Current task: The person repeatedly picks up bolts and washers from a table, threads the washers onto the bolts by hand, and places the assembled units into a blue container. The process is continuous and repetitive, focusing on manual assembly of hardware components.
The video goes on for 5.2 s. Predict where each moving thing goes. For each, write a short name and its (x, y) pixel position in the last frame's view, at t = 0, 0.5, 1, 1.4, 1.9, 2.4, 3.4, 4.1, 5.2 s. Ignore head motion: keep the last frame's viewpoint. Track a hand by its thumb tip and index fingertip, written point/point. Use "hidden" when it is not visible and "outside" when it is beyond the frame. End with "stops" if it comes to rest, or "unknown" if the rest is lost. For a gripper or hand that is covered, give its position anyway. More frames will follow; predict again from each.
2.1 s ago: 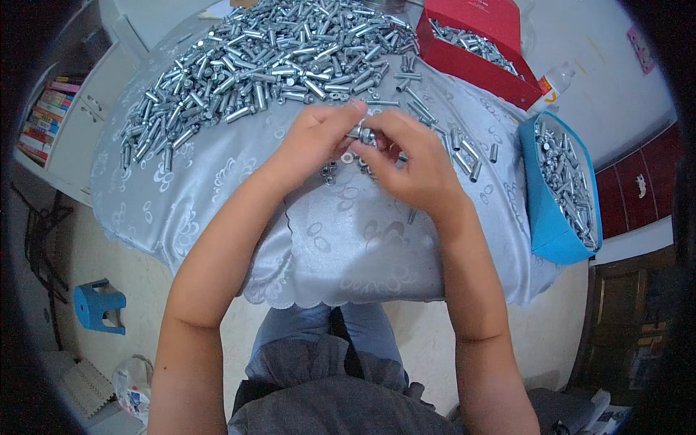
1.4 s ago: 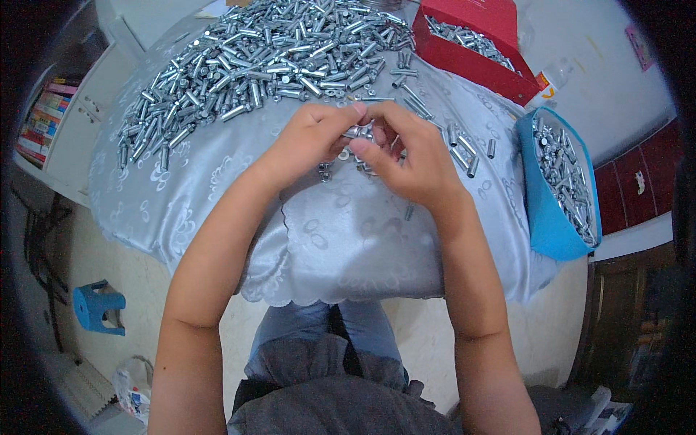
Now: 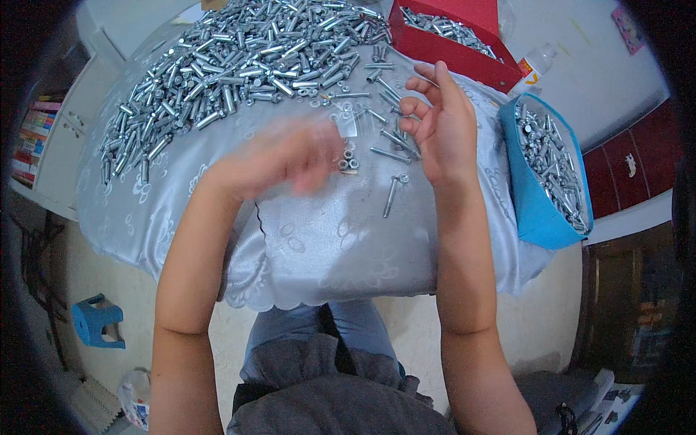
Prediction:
silver threaded bolt: hidden hidden hidden hidden (435, 98) (485, 88) (395, 65) (310, 80) (326, 87)
silver metal sleeve: hidden hidden hidden hidden hidden hidden (367, 99) (304, 84) (323, 84)
left hand: (328, 138)/(331, 160) (280, 78)/(283, 85) (280, 92)/(279, 78) (314, 89)/(323, 80) (296, 90)/(304, 84) (372, 107)/(378, 95) (370, 114)/(362, 97) (336, 73)/(326, 48) (316, 77)/(317, 71)
right hand: (443, 67)/(417, 70) (404, 83)/(400, 86) (366, 111)/(365, 92) (368, 116)/(373, 105) (418, 79)/(417, 81) (508, 82)/(499, 87) (417, 71)/(407, 75) (379, 111)/(377, 103) (354, 152)/(355, 137)

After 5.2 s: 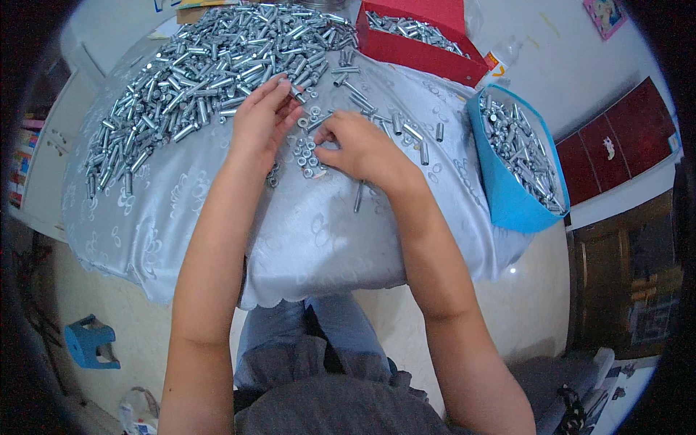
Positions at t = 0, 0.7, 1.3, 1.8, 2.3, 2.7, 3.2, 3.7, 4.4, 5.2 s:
silver threaded bolt: (295, 94) (305, 97) (307, 99) (320, 94) (306, 89) (258, 84) (251, 88) (256, 87) (325, 112) (314, 112)
silver metal sleeve: (291, 91) (301, 96) (304, 99) (314, 96) (303, 92) (255, 89) (249, 92) (254, 91) (321, 115) (310, 113)
small flat washer: (316, 145) (312, 103) (312, 103) (330, 91) hidden hidden hidden hidden hidden hidden
small silver washer: hidden hidden hidden hidden hidden hidden hidden (309, 100) (337, 110) (319, 111)
left hand: (285, 85)/(286, 79) (298, 88)/(298, 84) (301, 88)/(302, 88) (311, 85)/(314, 98) (304, 76)/(306, 95) (258, 75)/(264, 84) (249, 79)/(256, 86) (252, 77)/(262, 84) (325, 97)/(325, 116) (320, 85)/(316, 115)
right hand: (324, 154)/(325, 140) (321, 112)/(319, 102) (328, 109)/(332, 99) (337, 94)/(336, 89) (330, 100)/(331, 91) (320, 129)/(314, 116) (335, 116)/(325, 100) (319, 102)/(319, 97) (342, 107)/(340, 108) (327, 117)/(326, 106)

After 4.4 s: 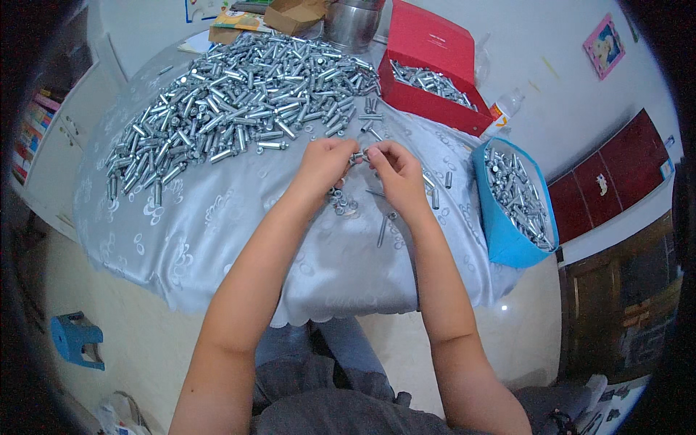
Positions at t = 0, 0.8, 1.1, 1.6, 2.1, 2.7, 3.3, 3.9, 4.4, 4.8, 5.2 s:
silver threaded bolt: (357, 156) (350, 156) (345, 150) (337, 140) (344, 148) (355, 162) (351, 154) (352, 158) stops
silver metal sleeve: (352, 158) (346, 156) (344, 155) (342, 153) (339, 150) (350, 161) (347, 154) (347, 158) stops
silver hex nut: hidden hidden hidden (351, 203) (359, 168) (368, 161) (360, 156) (363, 160) stops
left hand: (358, 142)/(355, 159) (356, 132)/(351, 158) (372, 143)/(361, 168) (345, 126)/(345, 141) (343, 135)/(347, 149) (356, 143)/(359, 160) (353, 130)/(357, 143) (355, 135)/(359, 143) (358, 135)/(362, 148) stops
right hand: (372, 153)/(368, 153) (361, 161)/(360, 151) (364, 164)/(364, 150) (358, 211)/(361, 199) (362, 178)/(363, 170) (375, 161)/(365, 159) (369, 160)/(365, 147) (367, 174)/(372, 157) (362, 179)/(366, 164) (365, 177)/(369, 168) (362, 173)/(367, 171)

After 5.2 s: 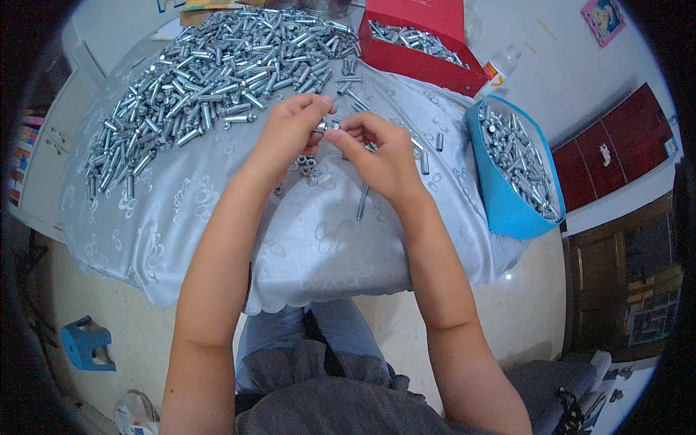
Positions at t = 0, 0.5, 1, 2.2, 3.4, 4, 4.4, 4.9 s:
silver threaded bolt: (324, 126) (326, 129) (324, 127) (328, 126) (328, 126) (327, 130) (330, 129) (341, 135)
silver hex nut: (334, 126) (335, 128) (333, 126) (337, 126) (336, 128) (335, 128) (339, 131) (345, 135)
right hand: (332, 138)/(339, 135) (332, 142)/(346, 137) (334, 135)/(339, 134) (339, 131)/(340, 124) (341, 141)/(350, 124) (340, 135)/(349, 127) (336, 133)/(347, 131) (355, 111)/(350, 143)

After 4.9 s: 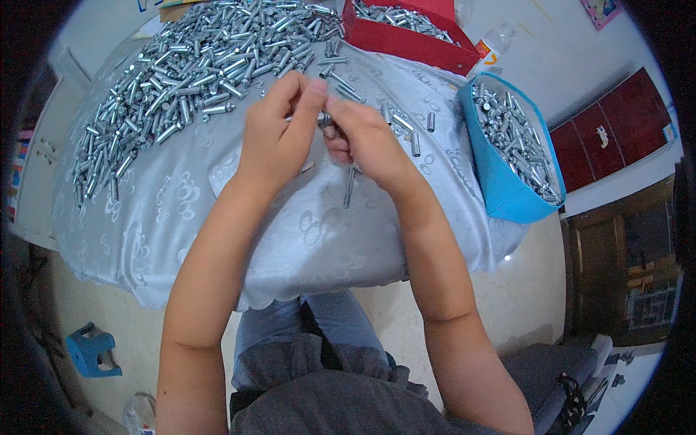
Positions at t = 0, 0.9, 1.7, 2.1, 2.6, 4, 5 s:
silver threaded bolt: (337, 142) (337, 142) (348, 143) (313, 89) (305, 71) (302, 98) (284, 84)
silver metal sleeve: (386, 113) (386, 113) (387, 111) (378, 76) (333, 98) (293, 97) hidden
left hand: (315, 94)/(314, 97) (192, 57)/(242, 58) (339, 147)/(345, 134) (320, 99)/(321, 88) (308, 75)/(303, 64) (323, 85)/(305, 117) (282, 71)/(281, 84)
right hand: (335, 93)/(332, 127) (439, 71)/(424, 83) (389, 114)/(396, 109) (381, 77)/(376, 66) (340, 106)/(334, 87) (328, 108)/(330, 94) (306, 140)/(308, 128)

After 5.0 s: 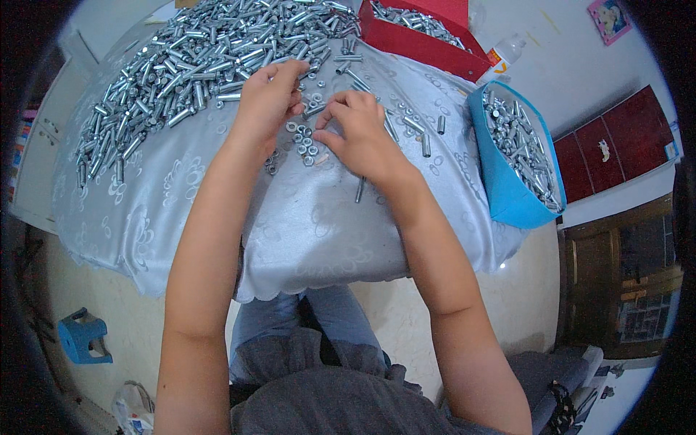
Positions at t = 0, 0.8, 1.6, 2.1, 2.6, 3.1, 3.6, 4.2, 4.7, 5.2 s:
silver threaded bolt: (301, 76) (322, 92) (331, 85) (315, 77) (319, 75) (322, 82) (334, 99) (335, 98) (349, 103) (335, 92)
silver metal sleeve: hidden (315, 93) hidden hidden hidden hidden (328, 100) (330, 101) hidden hidden
small flat washer: (315, 133) (331, 90) hidden hidden hidden hidden hidden hidden hidden hidden
small silver washer: hidden hidden hidden hidden hidden (353, 78) (343, 95) (341, 95) hidden hidden
left hand: (302, 63)/(300, 76) (325, 80)/(315, 93) (330, 76)/(321, 90) (315, 69)/(309, 80) (314, 70)/(319, 78) (324, 75)/(318, 85) (333, 88)/(331, 98) (335, 85)/(332, 98) (343, 87)/(343, 102) (337, 80)/(340, 92)
right hand: (320, 133)/(323, 121) (342, 91)/(343, 87) (415, 82)/(413, 77) (402, 92)/(399, 84) (374, 82)/(375, 73) (357, 81)/(361, 82) (353, 92)/(346, 98) (347, 93)/(344, 89) (359, 124)/(363, 113) (379, 171)/(381, 158)

